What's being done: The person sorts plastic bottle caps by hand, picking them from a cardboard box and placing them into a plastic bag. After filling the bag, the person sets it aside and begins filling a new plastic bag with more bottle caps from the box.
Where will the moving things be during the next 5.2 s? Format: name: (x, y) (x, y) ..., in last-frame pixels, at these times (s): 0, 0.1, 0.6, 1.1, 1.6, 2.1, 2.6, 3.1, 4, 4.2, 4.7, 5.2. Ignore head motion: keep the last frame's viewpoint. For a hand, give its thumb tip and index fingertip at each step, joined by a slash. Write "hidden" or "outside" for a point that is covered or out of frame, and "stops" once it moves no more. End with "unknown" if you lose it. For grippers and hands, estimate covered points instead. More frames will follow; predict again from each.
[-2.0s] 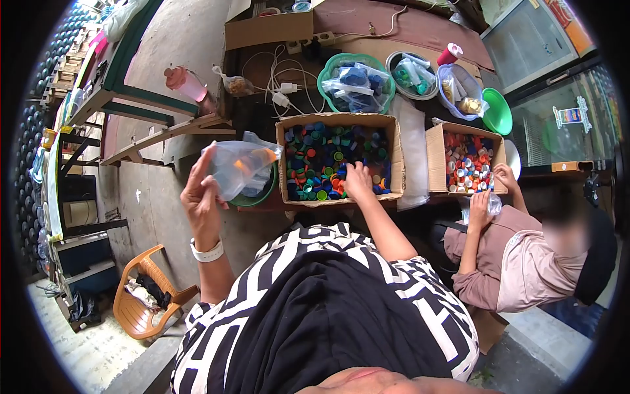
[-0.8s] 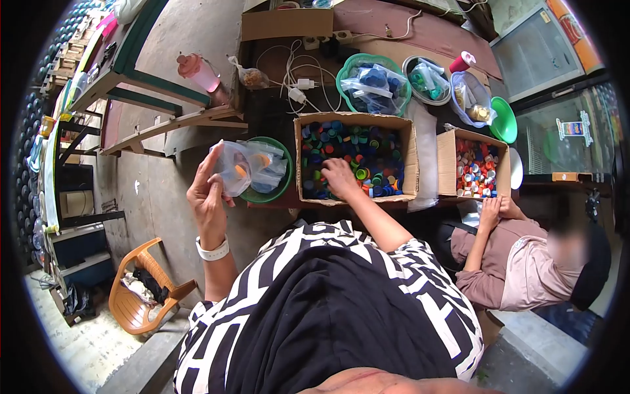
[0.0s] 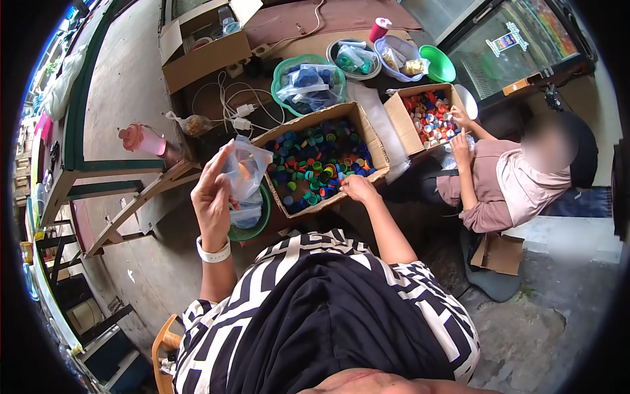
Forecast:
clear plastic bag with orange caps: (244, 169) (255, 167) (274, 174) (339, 145) (341, 151) (341, 142) (347, 139) (325, 171) (338, 139) (339, 139) (336, 143) (325, 146)
blue bottle cap: hidden hidden hidden hidden hidden (421, 101) (421, 104) (393, 108) (372, 111) (362, 118) (340, 136) (322, 151)
left hand: (226, 175)/(226, 145) (233, 170)/(231, 143) (254, 178)/(248, 150) (317, 151)/(313, 124) (324, 164)/(328, 131) (327, 152)/(329, 122) (332, 146)/(333, 120) (305, 192)/(315, 184) (331, 147)/(330, 118) (330, 146)/(330, 115) (324, 152)/(329, 122) (312, 159)/(313, 126)
right hand: (343, 189)/(343, 184) (349, 181)/(350, 172) (351, 165)/(350, 159) (407, 126)/(405, 124) (423, 101)/(430, 93) (415, 101)/(425, 96) (414, 103)/(420, 96) (388, 114)/(391, 99) (371, 120)/(371, 105) (365, 128)/(364, 110) (346, 144)/(340, 128) (346, 130)/(341, 118)

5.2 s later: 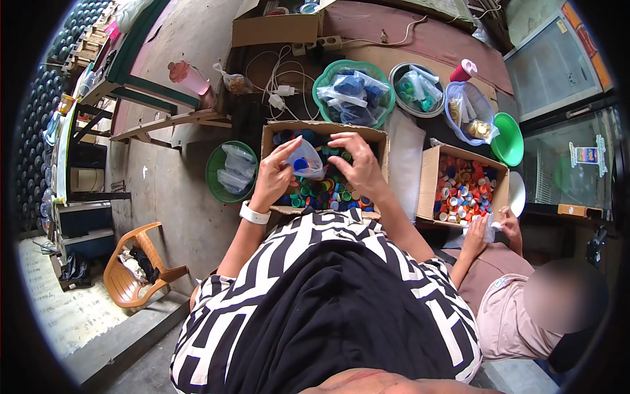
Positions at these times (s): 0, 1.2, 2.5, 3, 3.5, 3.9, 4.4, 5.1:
clear plastic bag with orange caps: (306, 162) (248, 156) (284, 136) (290, 137) (319, 131) (331, 131) (331, 145) (335, 165)
blue bottle cap: hidden hidden hidden hidden hidden (488, 172) (443, 143) hidden
left hand: (288, 168)/(304, 137) (222, 162)/(221, 136) (255, 138)/(260, 110) (265, 137)/(272, 111) (293, 129)/(303, 104) (306, 126)/(319, 104) (311, 152)/(335, 121) (326, 165)/(337, 136)
right hand: (333, 156)/(334, 143) (332, 193)/(320, 185) (389, 165)/(388, 157) (467, 158)/(470, 156) (482, 171)/(487, 170) (485, 168)/(492, 171) (437, 145)/(449, 140) (331, 176)/(337, 150)

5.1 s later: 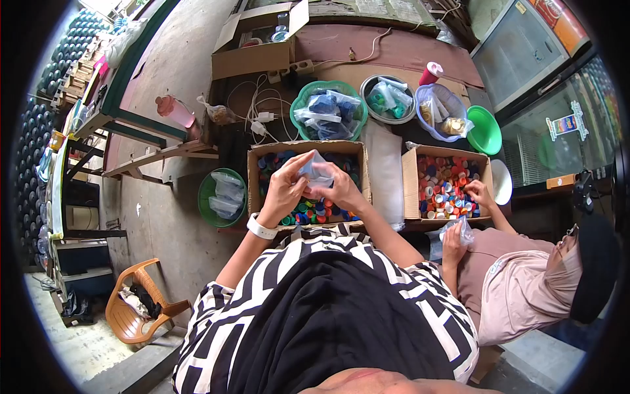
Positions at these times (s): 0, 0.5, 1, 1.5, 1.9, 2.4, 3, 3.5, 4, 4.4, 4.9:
clear plastic bag with orange caps: (316, 175) (318, 175) (304, 196) (292, 214) (291, 232) (289, 230) (284, 226) (290, 220) (290, 213) (287, 209) (329, 169)
left hand: (307, 176)/(313, 149) (315, 193)/(316, 182) (298, 193)/(292, 196) (277, 223)/(282, 217) (276, 251)/(279, 245) (273, 225)/(277, 230) (275, 239)/(266, 224) (280, 218)/(276, 212) (283, 219)/(280, 213) (285, 199)/(281, 198) (285, 162)/(290, 164)
right hand: (313, 187)/(317, 163) (331, 160)/(325, 156) (318, 195)/(333, 192) (303, 240)/(308, 233) (295, 261)/(304, 258) (299, 239)/(309, 232) (292, 242)/(297, 237) (300, 226)/(309, 224) (296, 218)/(299, 214) (290, 220)/(290, 198) (333, 170)/(331, 169)

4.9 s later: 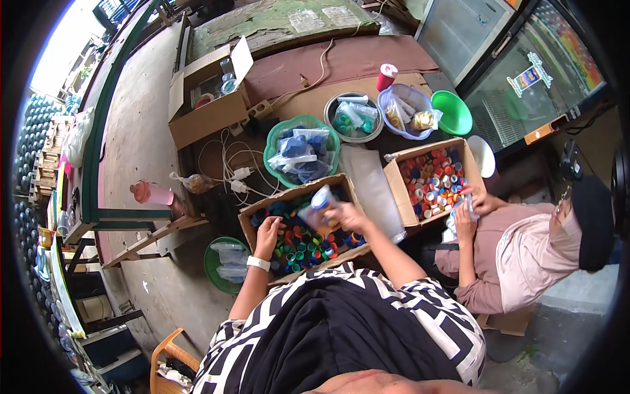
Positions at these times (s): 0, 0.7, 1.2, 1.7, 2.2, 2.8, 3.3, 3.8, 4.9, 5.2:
clear plastic bag with orange caps: (321, 210) (423, 121) stops
empty clear plastic bag: hidden hidden hidden (373, 191) (389, 182) (313, 235) (313, 267) (297, 240) (279, 262) (275, 257)
left hand: (277, 216)/(282, 216) (285, 226)/(288, 225) (291, 233)/(293, 232) (291, 241)/(293, 239) (287, 260)/(290, 257) (303, 266)/(308, 259) (288, 290)/(290, 287) (259, 261)/(255, 260) (272, 265)/(270, 261) (271, 275)/(283, 267)
right hand: (326, 211)/(322, 209) (413, 118)/(422, 120) (403, 122)/(423, 114) (373, 200)/(377, 196) (387, 199)/(390, 201) (336, 237)/(338, 215) (341, 227)/(340, 223) (342, 227)/(345, 208) (300, 272)/(295, 264) (294, 265)/(294, 252)

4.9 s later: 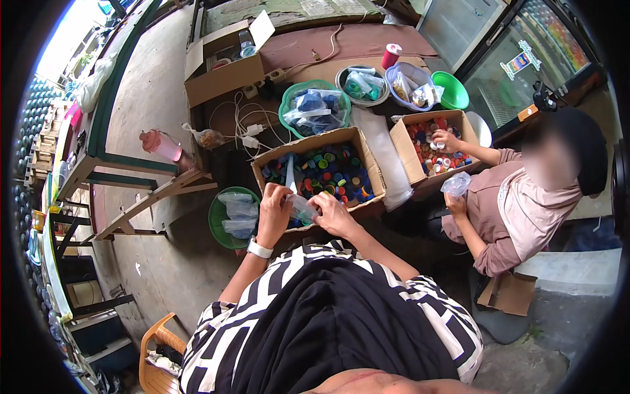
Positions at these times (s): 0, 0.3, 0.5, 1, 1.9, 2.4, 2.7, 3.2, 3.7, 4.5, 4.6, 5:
empty clear plastic bag: (296, 197) (293, 191) (291, 191) (299, 193) (260, 176) (247, 184) (240, 186) (232, 188) (225, 178) (225, 172) (228, 173) (247, 180)
pale blue bottle cap: hidden hidden hidden hidden hidden hidden hidden hidden hidden (344, 180) (347, 182) (358, 188)
left hand: (290, 198)/(289, 192) (288, 211)/(301, 201) (280, 203)/(290, 185) (283, 201)/(290, 179) (245, 189)/(237, 165) (229, 200)/(218, 180) (222, 203)/(211, 186) (210, 204)/(198, 190) (199, 199)/(188, 186) (207, 191)/(196, 176) (211, 190)/(200, 175) (227, 196)/(215, 177)
right hand: (316, 211)/(312, 201) (312, 200)/(312, 189) (325, 178)/(328, 172) (316, 202)/(311, 189) (343, 198)/(345, 189) (332, 190)/(332, 184) (310, 172)/(309, 159) (298, 191)/(298, 185) (279, 189)/(268, 174) (339, 163)/(336, 170) (343, 165)/(339, 171) (357, 174)/(351, 177)

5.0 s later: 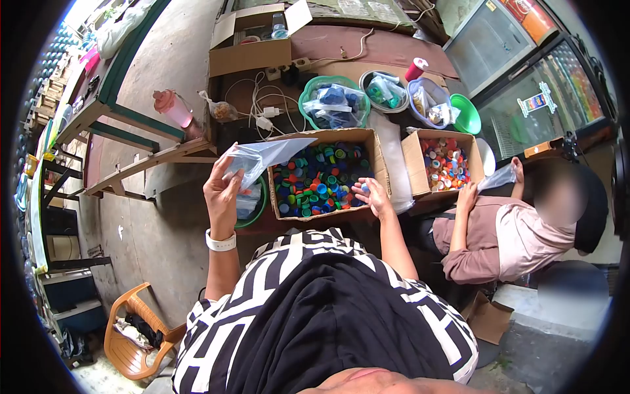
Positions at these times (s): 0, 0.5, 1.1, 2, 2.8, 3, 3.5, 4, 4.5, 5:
empty clear plastic bag: (266, 158) (285, 164) (288, 166) (276, 191) (279, 183) (275, 183) (287, 162) (284, 153) (275, 178) (290, 151)
pale blue bottle cap: (365, 189) (370, 192) hidden hidden hidden hidden hidden hidden hidden (341, 169)
left hand: (241, 169)/(233, 147) (255, 177)/(246, 154) (269, 184)/(252, 164) (264, 211)/(244, 194) (263, 199)/(247, 182) (260, 198)/(244, 181) (271, 170)/(258, 152) (272, 164)/(260, 143) (260, 188)/(245, 170) (273, 159)/(259, 138)
right hand: (367, 175)/(359, 177) (367, 184)/(367, 183) (351, 177)/(348, 178) (310, 172)/(307, 166) (309, 173)/(298, 167) (312, 174)/(302, 169) (320, 169)/(320, 167) (306, 175)/(298, 169) (302, 172)/(301, 165) (341, 161)/(337, 161)

